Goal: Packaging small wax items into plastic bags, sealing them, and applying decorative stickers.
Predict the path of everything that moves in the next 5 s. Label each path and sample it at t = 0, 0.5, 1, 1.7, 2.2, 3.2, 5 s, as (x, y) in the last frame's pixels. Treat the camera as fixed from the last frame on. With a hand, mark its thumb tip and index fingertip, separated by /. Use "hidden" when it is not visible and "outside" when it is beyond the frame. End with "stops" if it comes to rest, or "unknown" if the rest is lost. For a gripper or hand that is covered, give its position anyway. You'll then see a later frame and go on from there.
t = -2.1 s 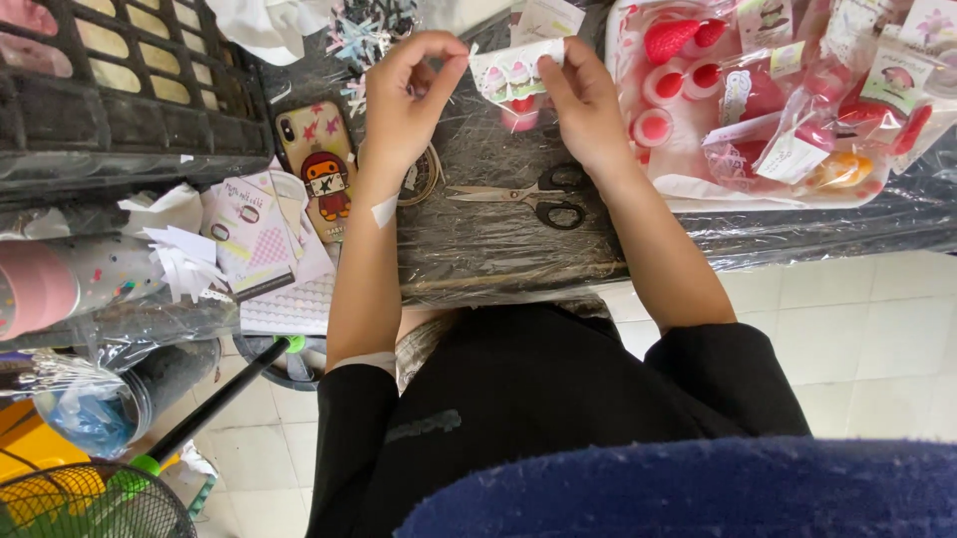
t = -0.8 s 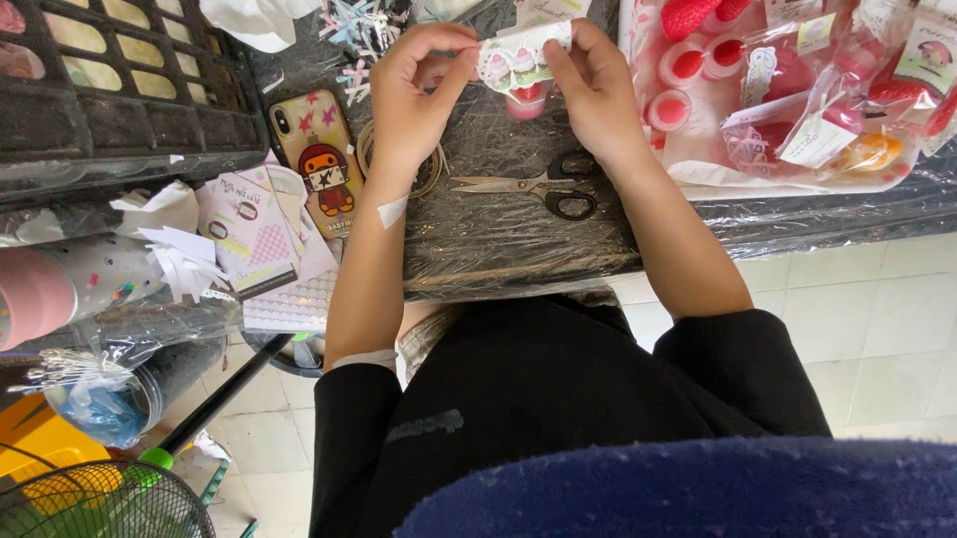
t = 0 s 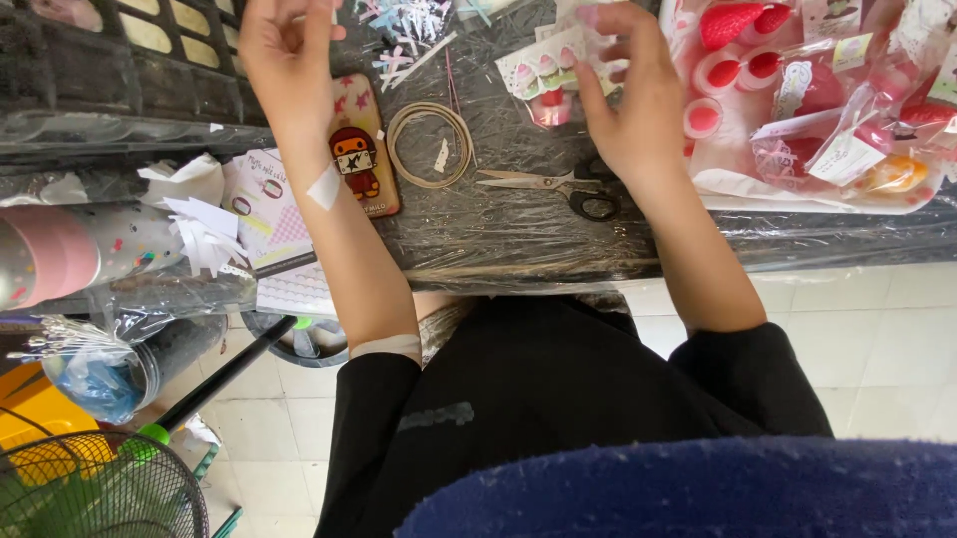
clear bag with pink wax item and strawberry label: (544, 78) hidden hidden (529, 74) (538, 75) (533, 100) (539, 107)
small pink ribbon bow: hidden hidden hidden (480, 22) (526, 52) (516, 81) (547, 64)
left hand: outside outside (349, 3)/outside (408, 9)/outside (495, 56)/(487, 48) (498, 73)/(497, 71) (498, 83)/(494, 81)
right hand: (582, 62)/(606, 18) (425, 51)/(422, 43) (404, 59)/(404, 48) (490, 18)/(500, 4) (545, 48)/(547, 38) (542, 81)/(544, 74) (572, 68)/(575, 55)

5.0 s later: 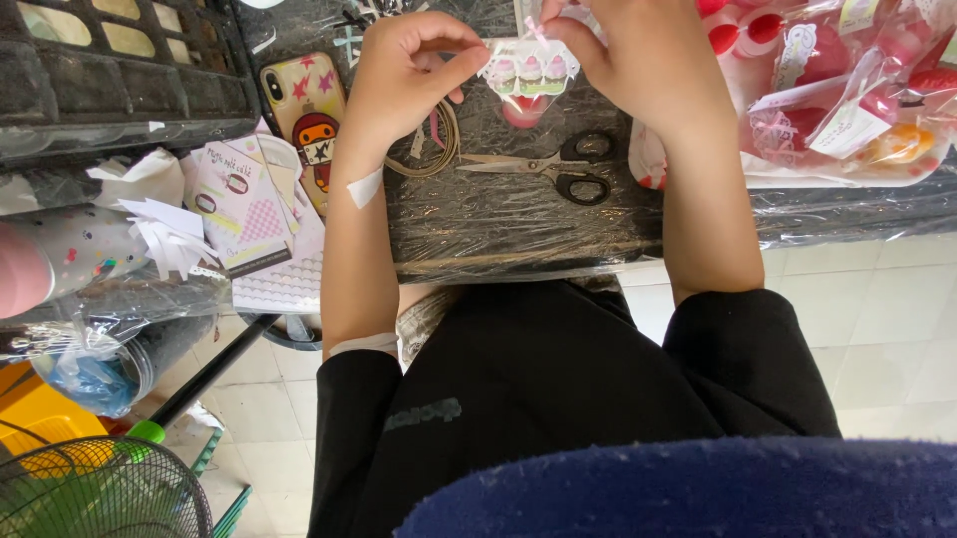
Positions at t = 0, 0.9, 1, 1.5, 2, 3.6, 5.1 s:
clear bag with pink wax item and strawberry label: (528, 79) (526, 86) (525, 86) (521, 89) (517, 90) (527, 89) (495, 45)
small pink ribbon bow: (535, 31) (509, 61) (508, 61) (502, 56) (500, 58) hidden (562, 11)
left hand: (481, 54)/(478, 51) (483, 66)/(479, 59) (482, 66)/(479, 57) (488, 59)/(486, 46) (486, 60)/(488, 46) (484, 65)/(482, 53) (442, 21)/(459, 6)
right hand: (563, 35)/(566, 20) (531, 49)/(536, 45) (530, 49)/(535, 46) (525, 54)/(531, 45) (520, 56)/(526, 47) (551, 20)/(551, 6) (574, 26)/(583, 4)

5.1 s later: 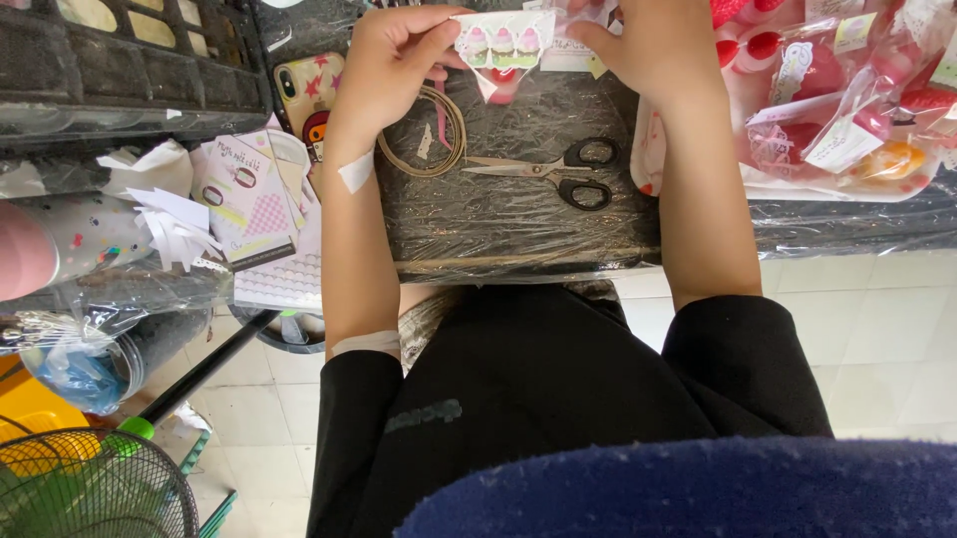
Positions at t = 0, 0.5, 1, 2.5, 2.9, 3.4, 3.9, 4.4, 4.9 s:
clear bag with pink wax item and strawberry label: (502, 51) (463, 21) outside (437, 7) (439, 14) (446, 19) (505, 55) (514, 63) (518, 61)
small pink ribbon bow: (568, 21) (538, 47) hidden (522, 48) (522, 48) (512, 54) (495, 55) (505, 50) (506, 43)
pink tweezers: (441, 108) (441, 108) (419, 96) (536, 5) (533, 12) (529, 19) (517, 37) (517, 37) (521, 28)
left hand: (453, 25)/(469, 12) outside outside outside outside outside (462, 29)/(479, 25) (479, 39)/(501, 25) (481, 36)/(507, 28)
right hand: (579, 35)/(589, 15) (564, 35)/(570, 26) (424, 70)/(453, 65) (547, 10)/(554, 2) (542, 25)/(552, 16) (554, 11)/outside (557, 8)/outside (541, 10)/(537, 11) (553, 3)/(550, 10)

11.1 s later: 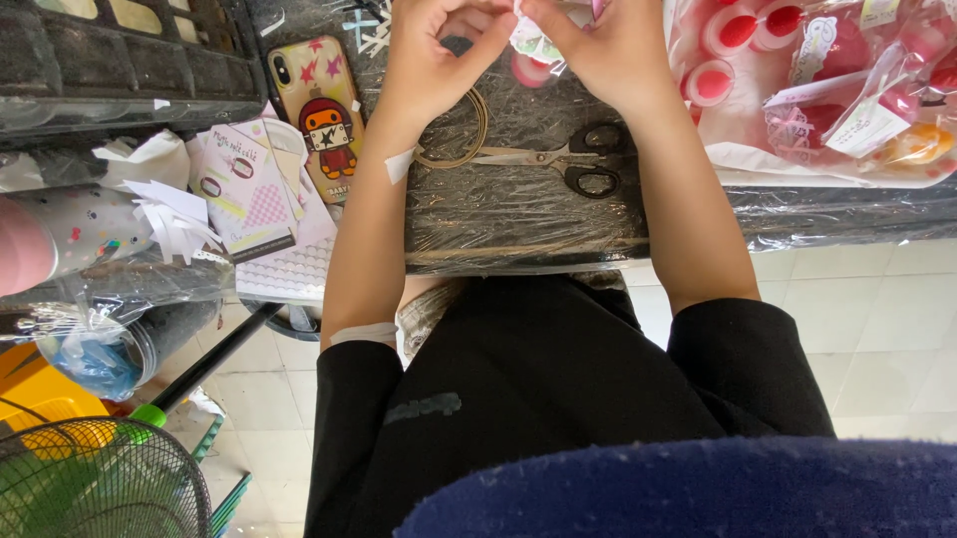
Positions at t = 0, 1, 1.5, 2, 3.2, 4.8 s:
clear bag with pink wax item and strawberry label: (538, 42) (511, 20) (507, 21) (480, 25) stops
pink tweezers: (598, 7) hidden hidden (555, 38) stops
left hand: (510, 20)/outside outside/(462, 4) outside (328, 4)/(313, 2) (335, 116)/(332, 108) unknown

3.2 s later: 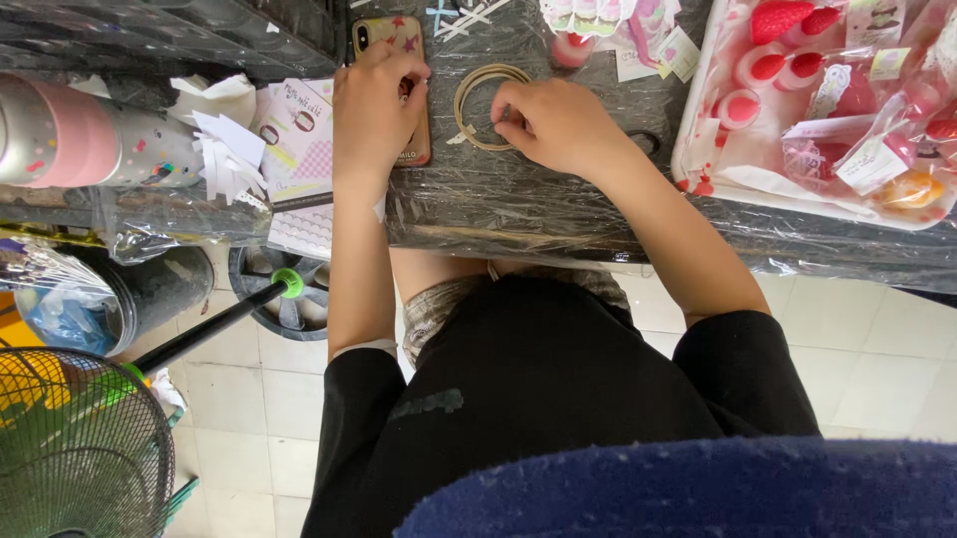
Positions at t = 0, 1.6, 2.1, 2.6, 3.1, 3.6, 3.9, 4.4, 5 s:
clear bag with pink wax item and strawberry label: (577, 21) (577, 21) (577, 21) (577, 21) (577, 21) (600, 5) (594, 11) (582, 20) (593, 25)

